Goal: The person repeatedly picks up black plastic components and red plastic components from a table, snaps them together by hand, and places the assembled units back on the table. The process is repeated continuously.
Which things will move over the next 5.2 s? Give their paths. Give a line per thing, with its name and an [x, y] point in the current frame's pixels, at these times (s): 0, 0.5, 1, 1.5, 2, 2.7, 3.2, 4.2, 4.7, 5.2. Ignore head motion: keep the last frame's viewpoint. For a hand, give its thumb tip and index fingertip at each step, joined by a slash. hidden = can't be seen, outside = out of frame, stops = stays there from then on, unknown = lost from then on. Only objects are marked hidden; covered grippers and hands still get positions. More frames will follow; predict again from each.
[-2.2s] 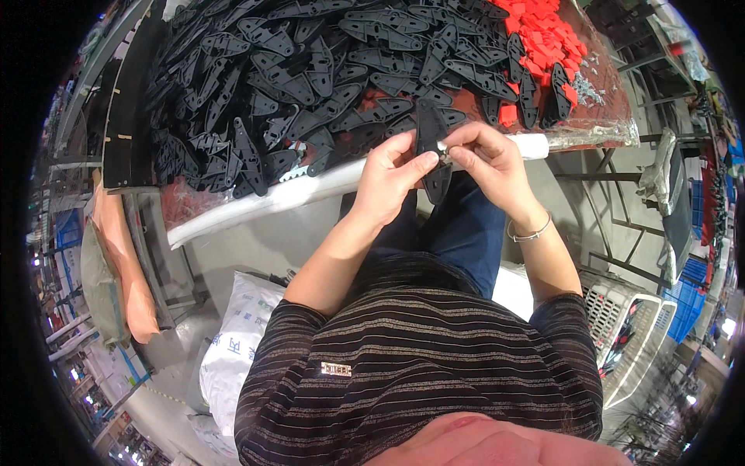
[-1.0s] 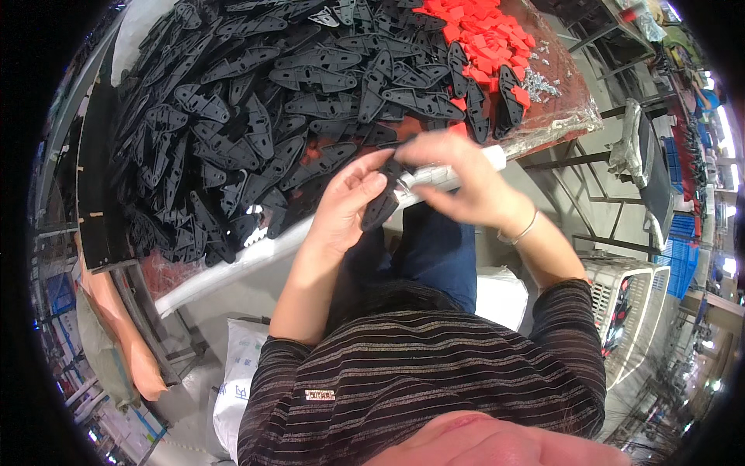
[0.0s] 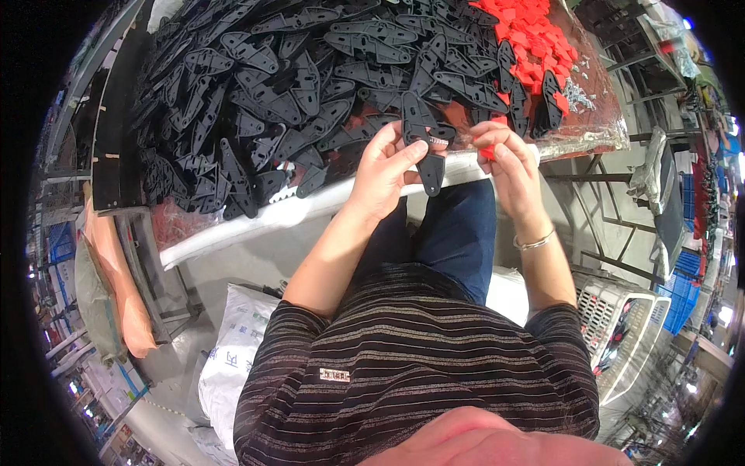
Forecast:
black plastic plate: [421, 142] [433, 166] [416, 164] [411, 163] [418, 158] [434, 174] [440, 170] [445, 179] [460, 169] [547, 94]
red plastic clip: [487, 153] [482, 193] [459, 189] [451, 180] [453, 173] [459, 197] [470, 202] [465, 198] [463, 184] [554, 100]
small metal spring: [436, 142] [448, 162] [435, 164] hidden hidden hidden hidden hidden hidden hidden
left hand: [419, 141]/[426, 129] [436, 166]/[432, 145] [437, 168]/[426, 140] [425, 163]/[418, 141] [434, 166]/[424, 135] [450, 186]/[439, 141] [456, 186]/[448, 152] [466, 203]/[445, 151] [456, 189]/[452, 152] [438, 162]/[434, 130]
right hand: [493, 148]/[482, 141] [466, 177]/[477, 139] [452, 183]/[463, 134] [444, 181]/[451, 129] [448, 177]/[458, 122] [454, 146]/[436, 101] [488, 138]/[478, 108] [483, 161]/[465, 119] [477, 141]/[472, 126] [544, 112]/[556, 98]

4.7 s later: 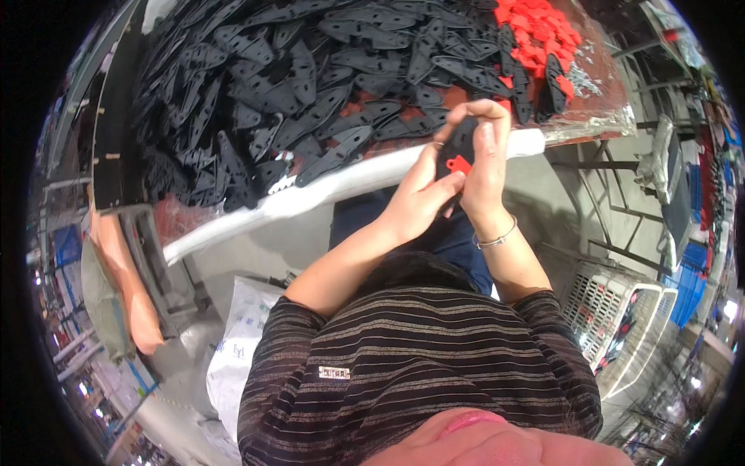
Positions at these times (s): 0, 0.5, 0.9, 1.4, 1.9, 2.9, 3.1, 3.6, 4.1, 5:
black plastic plate: [458, 151] [545, 76] [527, 64] stops
red plastic clip: [460, 167] [553, 82] [537, 67] stops
black plastic plate: [410, 125] [410, 125] [410, 125] [424, 127] [436, 172] [430, 142] [423, 151] [424, 158] [451, 133] [423, 112]
small metal spring: hidden hidden hidden hidden hidden hidden [434, 150] [437, 152] [444, 143] [435, 124]
left hand: [457, 174]/[453, 137] [438, 147]/[434, 114] [337, 144]/[333, 129] [371, 162]/[370, 148] [406, 137]/[449, 171] [418, 140]/[419, 120] [416, 141]/[413, 120] [423, 147]/[413, 125] [433, 143]/[424, 121] [419, 116]/[411, 101]
right hand: [477, 124]/[472, 109] [547, 95]/[559, 81] [565, 75]/[578, 60] [440, 139]/[437, 108] [463, 178]/[452, 154] [525, 109]/[522, 104] [444, 160]/[444, 151] [445, 162]/[449, 155] [445, 152]/[450, 148] [540, 25]/[548, 17]

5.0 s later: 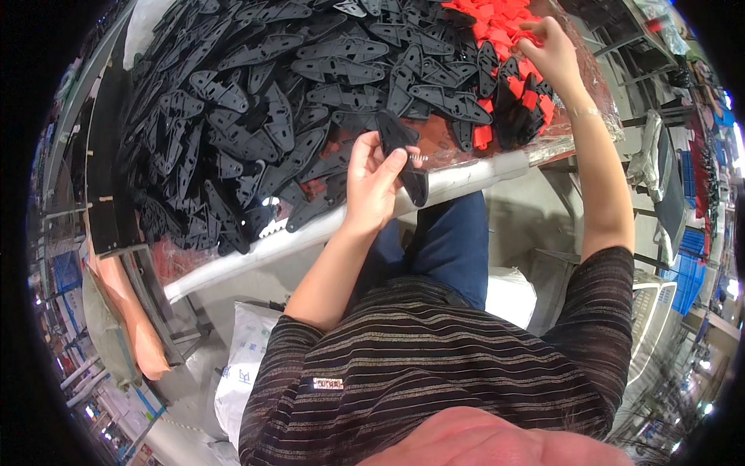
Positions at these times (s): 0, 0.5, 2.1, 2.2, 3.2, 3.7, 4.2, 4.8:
black plastic plate: [402, 157] [398, 175] [434, 176] [417, 166] [537, 99] [531, 105] stops
red plastic clip: hidden [441, 180] [445, 196] [430, 183] [543, 101] [545, 108] stops
black plastic plate: [318, 204] [318, 204] [318, 204] [318, 204] [325, 191] [344, 186] [373, 168] [378, 159]
left hand: [401, 151]/[393, 135] [393, 164]/[395, 157] [435, 193]/[423, 151] [426, 184]/[415, 147] [337, 204]/[321, 169] [324, 173]/[338, 150] [372, 170]/[386, 161] [372, 161]/[386, 155]
right hand: [523, 38]/[532, 30] [457, 178]/[444, 168] [442, 161]/[444, 136] [437, 166]/[447, 135] [528, 101]/[550, 85] [361, 233]/[367, 176] [443, 187]/[461, 158] [562, 102]/[565, 101]

